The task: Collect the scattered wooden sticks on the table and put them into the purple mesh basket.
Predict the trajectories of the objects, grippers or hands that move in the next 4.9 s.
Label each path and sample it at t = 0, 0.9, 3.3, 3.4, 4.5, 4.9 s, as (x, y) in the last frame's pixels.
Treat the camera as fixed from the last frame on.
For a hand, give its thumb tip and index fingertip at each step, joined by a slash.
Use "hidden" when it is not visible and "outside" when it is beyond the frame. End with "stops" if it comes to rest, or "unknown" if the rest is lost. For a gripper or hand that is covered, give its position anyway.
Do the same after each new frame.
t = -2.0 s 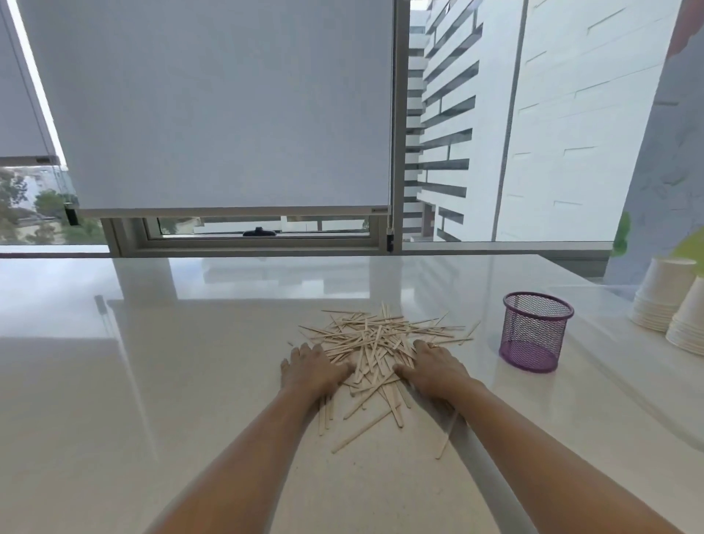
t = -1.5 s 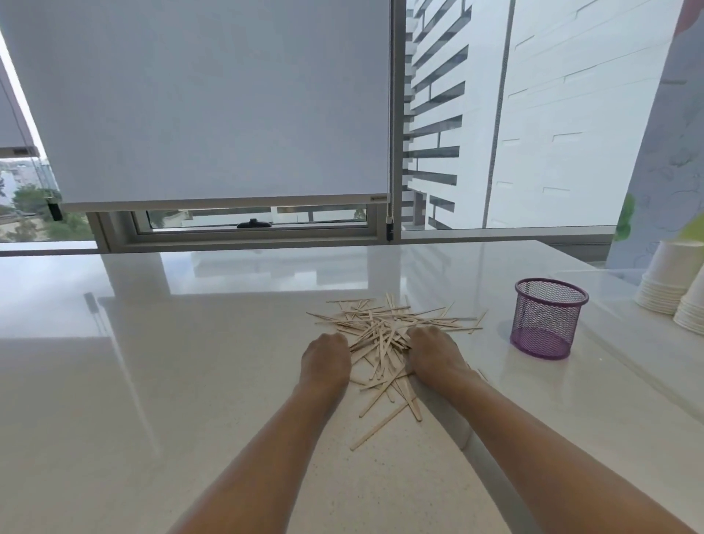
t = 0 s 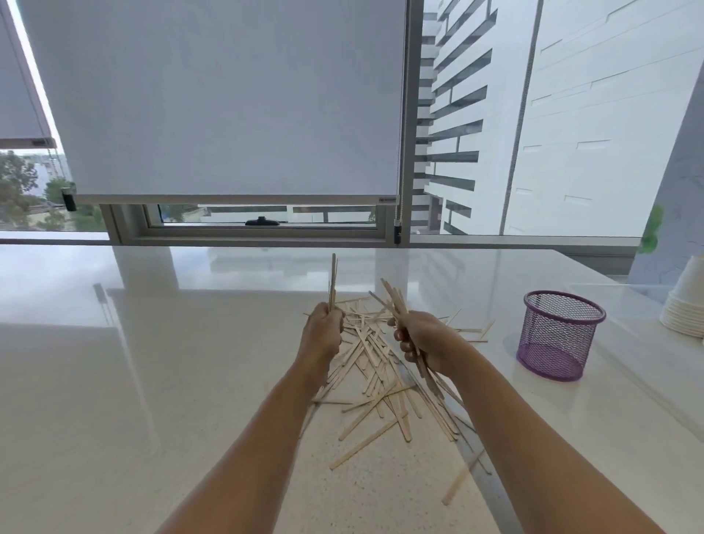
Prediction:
bundle of wooden sticks: (409, 333) (394, 317) (454, 292) (476, 284) (603, 208) (588, 213)
left hand: (333, 314)/(345, 316) (374, 319)/(389, 315) (431, 259)/(444, 286) (439, 267)/(456, 285) (476, 354)/(448, 330) (475, 354)/(447, 331)
right hand: (398, 321)/(388, 328) (371, 306)/(380, 324) unknown

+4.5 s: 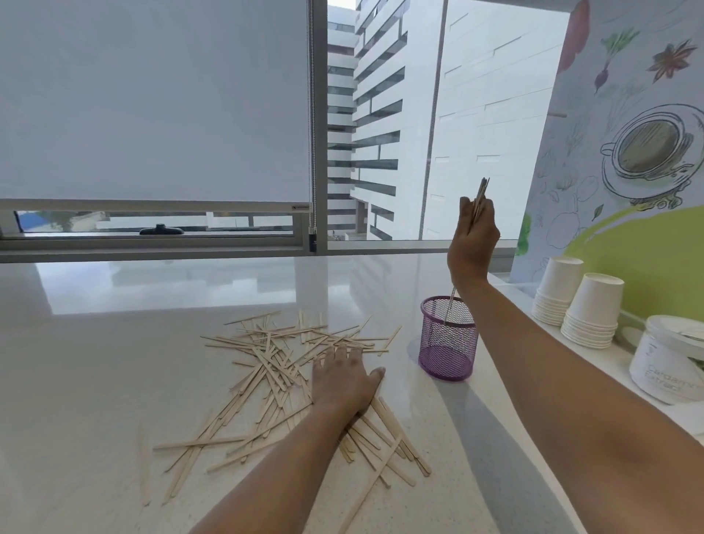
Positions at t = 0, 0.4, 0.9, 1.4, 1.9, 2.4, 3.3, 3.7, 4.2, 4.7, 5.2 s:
bundle of wooden sticks: (472, 224) (461, 228) (452, 312) (449, 332) stops
bundle of wooden sticks: hidden hidden hidden hidden hidden (260, 371) (255, 366) (255, 365) (264, 353) (254, 309) (278, 312)
left hand: (380, 364)/(356, 342) (380, 364)/(355, 342) (379, 364)/(355, 342) (380, 364)/(355, 343) (343, 357)/(317, 340) (288, 372)/(256, 373) (237, 371)/(250, 369) (243, 368)/(255, 364) (245, 354)/(264, 349) (252, 318)/(271, 307) (283, 315)/(284, 300)
right hand: (465, 202)/(465, 221) (450, 214)/(454, 232) (444, 255)/(445, 270) (439, 250)/(438, 270) (361, 295)/(366, 306) (328, 362)/(345, 337) (332, 359)/(329, 367) (328, 353)/(319, 358) (330, 359)/(328, 359) (321, 335)/(323, 339) (262, 299)/(273, 302)

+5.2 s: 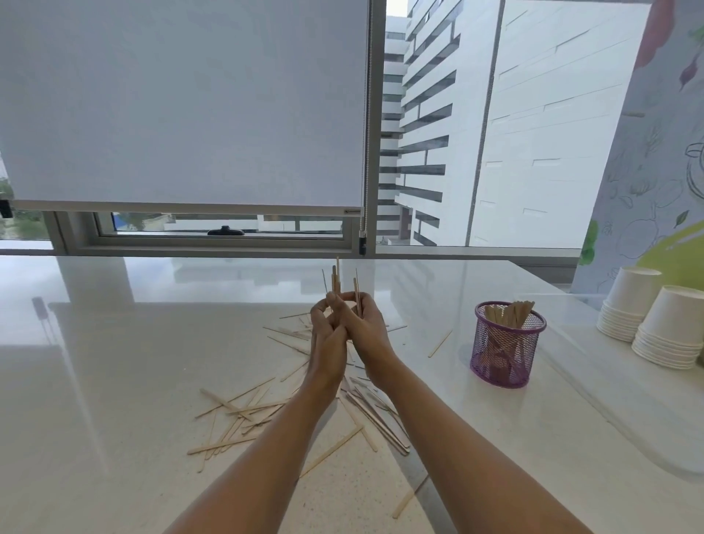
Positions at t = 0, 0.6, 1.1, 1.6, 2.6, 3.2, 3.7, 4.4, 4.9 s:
bundle of wooden sticks: (338, 306) (351, 313) (362, 308) (367, 303) (366, 301) (403, 275) (512, 256) (500, 338) hidden
left hand: (342, 310)/(343, 295) (350, 327)/(345, 302) (351, 323)/(355, 313) (324, 317)/(342, 316) (312, 300)/(342, 305) (324, 313)/(345, 313) (336, 340)/(333, 329) (342, 343)/(339, 338) (362, 351)/(353, 343)
right hand: (325, 293)/(332, 298) (345, 307)/(333, 313) (365, 277)/(357, 288) (376, 268)/(367, 283) (374, 266)/(363, 283) (401, 250)/(394, 264) (498, 236)/(497, 251) (488, 270)/(493, 267) (393, 326)/(392, 319)

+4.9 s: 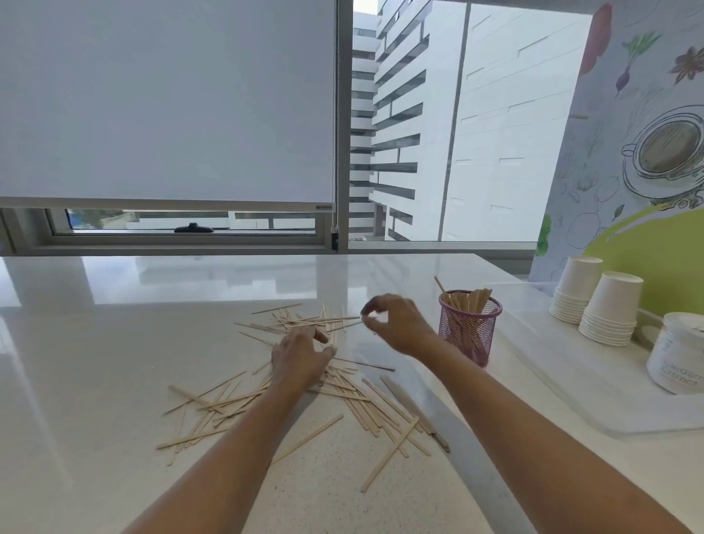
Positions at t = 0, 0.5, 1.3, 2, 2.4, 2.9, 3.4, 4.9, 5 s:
bundle of wooden sticks: hidden (369, 398) (372, 388) (301, 366) (300, 360) (302, 358) (301, 353) (309, 309) (310, 304)
left hand: (332, 342)/(323, 336) (313, 388)/(276, 354) (278, 382)/(250, 383) (259, 362)/(266, 364) (262, 359)/(271, 360) (261, 364)/(266, 355) (255, 361)/(264, 358) (278, 303)/(289, 299) (284, 298)/(299, 294)
right hand: (362, 317)/(361, 311) (325, 378)/(324, 355) (348, 383)/(375, 376) (321, 361)/(323, 364) (329, 354)/(321, 359) (325, 360)/(330, 350) (329, 349)/(321, 355) (332, 309)/(320, 309) (326, 302)/(313, 302)

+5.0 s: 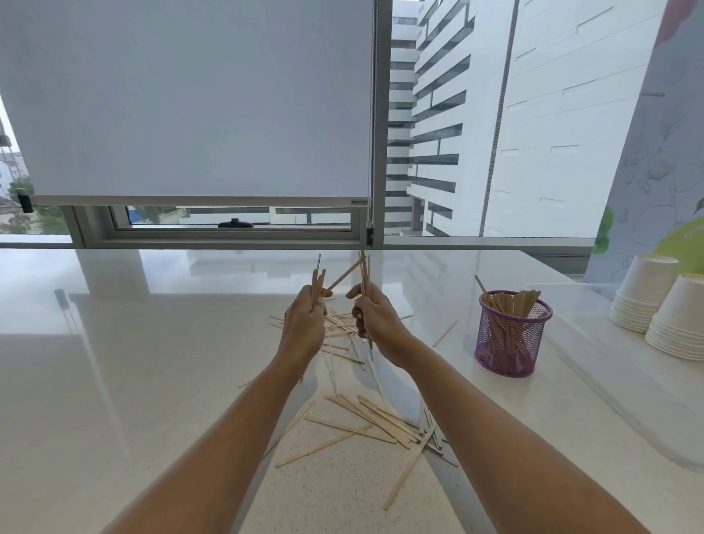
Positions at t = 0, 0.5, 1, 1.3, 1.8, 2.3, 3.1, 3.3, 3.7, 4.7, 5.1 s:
bundle of wooden sticks: (343, 301) (343, 299) (349, 298) (357, 299) (383, 292) (360, 298) (365, 299) (407, 279) (514, 240) (516, 318) hidden
left hand: (317, 294)/(332, 290) (327, 273)/(353, 281) (331, 285)/(323, 268) (342, 280)/(329, 261) (320, 292)/(331, 294) (307, 304)/(343, 302) (329, 302)/(359, 308) (351, 313)/(357, 318) (375, 360)/(358, 340) (375, 355)/(358, 335) (333, 337)/(306, 317)
right hand: (359, 298)/(347, 298) (333, 283)/(323, 294) (332, 288)/(333, 299) (350, 283)/(342, 295) (392, 272)/(373, 277) (365, 272)/(359, 278) (362, 270)/(351, 289) (400, 252)/(392, 270) (503, 214)/(494, 235) (434, 271)/(438, 276) (402, 331)/(440, 320)

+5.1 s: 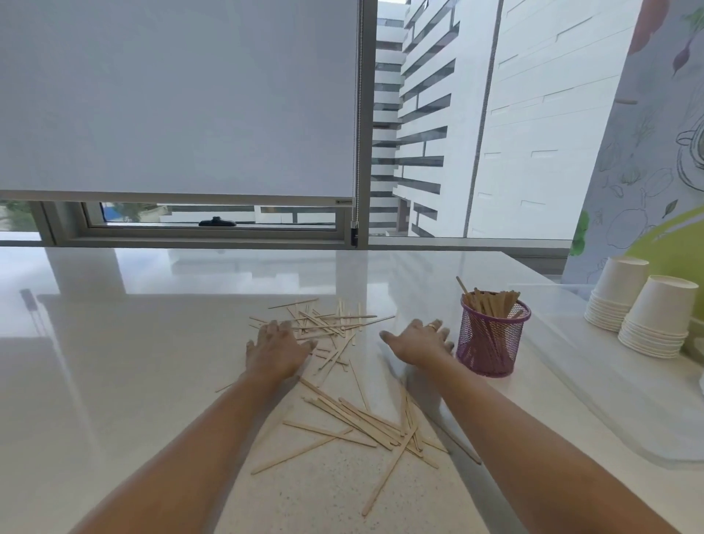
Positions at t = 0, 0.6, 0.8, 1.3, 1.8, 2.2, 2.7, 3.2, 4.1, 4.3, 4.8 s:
handful of wooden sticks: (308, 327) (303, 326) (305, 323) (305, 322) (304, 333) (306, 353) (306, 359) (302, 354) (293, 341) (295, 332) (282, 276)
handful of wooden sticks: (350, 325) (342, 327) (340, 323) (339, 326) (331, 335) (340, 352) (338, 358) (338, 354) (349, 339) (356, 339) (368, 300)
left hand: (314, 338)/(287, 318) (311, 321)/(295, 326) (312, 314)/(294, 307) (312, 308)/(294, 297) (309, 322)/(307, 320) (311, 356)/(308, 344) (324, 380)/(314, 348) (319, 369)/(307, 364) (294, 338)/(300, 340) (285, 331)/(299, 332) (282, 277)/(300, 278)
right hand: (383, 331)/(421, 320) (346, 319)/(347, 325) (340, 313)/(348, 307) (338, 317)/(345, 311) (341, 328)/(329, 325) (341, 348)/(329, 341) (329, 375)/(334, 352) (345, 349)/(347, 353) (346, 343)/(346, 343) (352, 342)/(355, 339) (356, 283)/(350, 291)

